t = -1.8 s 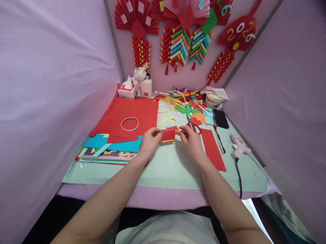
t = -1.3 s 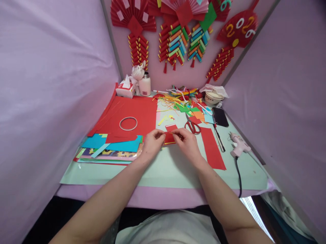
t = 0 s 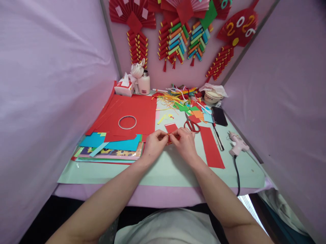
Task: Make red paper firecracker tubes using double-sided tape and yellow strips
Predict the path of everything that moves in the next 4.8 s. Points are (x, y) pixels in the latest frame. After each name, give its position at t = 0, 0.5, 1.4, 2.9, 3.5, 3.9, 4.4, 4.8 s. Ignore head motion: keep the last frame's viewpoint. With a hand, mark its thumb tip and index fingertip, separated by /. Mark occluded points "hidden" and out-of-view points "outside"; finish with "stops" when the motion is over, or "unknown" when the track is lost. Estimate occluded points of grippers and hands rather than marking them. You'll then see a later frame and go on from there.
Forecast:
thin yellow paper strip: (170, 134) (170, 134) (171, 133) (174, 133) (177, 132) (176, 133) stops
right hand: (172, 134)/(173, 138) (172, 134)/(173, 138) (173, 133)/(175, 137) (181, 132)/(181, 134) (181, 132)/(185, 130) (178, 133)/(183, 131) (177, 135)/(180, 131) (175, 136)/(178, 127)

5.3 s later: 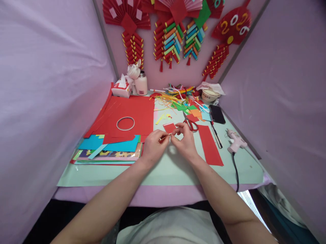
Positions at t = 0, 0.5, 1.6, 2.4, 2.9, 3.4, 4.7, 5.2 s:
small red paper with yellow trim: (166, 138) (165, 138) (171, 138) (165, 135) (168, 131) (173, 135) (173, 149) (174, 148)
left hand: (168, 136)/(170, 138) (169, 137)/(170, 139) (167, 132)/(167, 134) (165, 130)/(166, 133) (164, 129)/(168, 129) (171, 140)/(169, 138) (171, 143)/(171, 146) (171, 143)/(170, 145)
right hand: (172, 136)/(175, 126) (173, 135)/(178, 128) (178, 130)/(181, 125) (168, 141)/(163, 136) (175, 131)/(177, 128) (180, 128)/(182, 125) (175, 137)/(171, 131) (176, 131)/(174, 129)

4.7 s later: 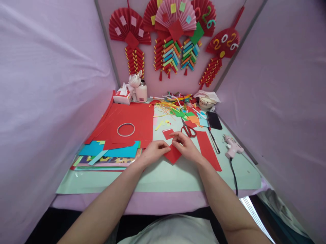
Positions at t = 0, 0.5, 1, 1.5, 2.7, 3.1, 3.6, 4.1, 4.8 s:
slim red rolling stick: hidden hidden hidden hidden hidden (192, 101) (172, 148) (173, 152) (172, 153)
left hand: (171, 149)/(171, 151) (170, 149)/(170, 151) (171, 151)/(170, 152) (170, 151)/(170, 152) (169, 152)/(171, 151) (170, 150)/(171, 149) (170, 151)/(171, 142) (174, 152)/(173, 152) (170, 158)/(171, 154)
right hand: (175, 142)/(170, 137) (175, 137)/(173, 134) (171, 142)/(171, 136) (173, 140)/(174, 133) (187, 109)/(189, 109) (189, 105)/(193, 105) (178, 151)/(176, 150) (176, 161)/(173, 154) (178, 156)/(174, 154)

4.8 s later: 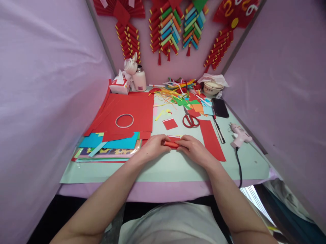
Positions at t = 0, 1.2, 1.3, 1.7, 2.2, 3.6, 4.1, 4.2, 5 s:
left hand: (170, 149)/(171, 145) (170, 144)/(173, 145) (168, 144)/(172, 145) (166, 145)/(172, 144) (166, 147)/(171, 146) (173, 145)/(168, 147) (170, 142)/(169, 147) stops

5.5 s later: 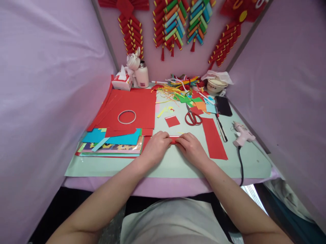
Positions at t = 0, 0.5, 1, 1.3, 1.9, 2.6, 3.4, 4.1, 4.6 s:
left hand: (172, 143)/(172, 145) (172, 141)/(171, 142) (172, 140)/(172, 143) (172, 140)/(171, 142) (172, 137)/(170, 141) (168, 147)/(172, 137) (173, 149)/(172, 139) (175, 151)/(172, 141) (178, 142)/(174, 132)
right hand: (178, 142)/(176, 143) (177, 141)/(176, 142) (176, 141)/(177, 143) (176, 140)/(178, 142) (175, 138)/(178, 142) (180, 144)/(176, 140) (178, 148)/(175, 140) (179, 149)/(176, 141) (178, 142)/(176, 134)

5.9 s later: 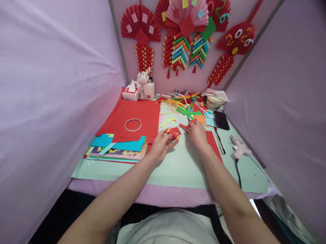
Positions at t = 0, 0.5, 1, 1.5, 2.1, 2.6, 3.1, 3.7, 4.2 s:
small red paper with yellow trim: (173, 134) (173, 135) (173, 135) (172, 135) (163, 132) (167, 134) stops
slim red rolling stick: (183, 127) hidden hidden hidden (174, 137) (185, 120) (188, 120) stops
left hand: (174, 134)/(171, 132) (176, 135)/(174, 128) (175, 133)/(175, 133) (177, 135)/(175, 134) (166, 127)/(165, 129) (169, 128)/(169, 131) (173, 131)/(171, 134) (172, 131)/(172, 132) (169, 131)/(169, 131)
right hand: (189, 127)/(188, 125) (176, 138)/(171, 133) (176, 138)/(174, 131) (175, 138)/(175, 134) (179, 138)/(180, 140) (180, 122)/(181, 122) (171, 137)/(170, 136) (170, 138)/(169, 137) (171, 138)/(171, 133)

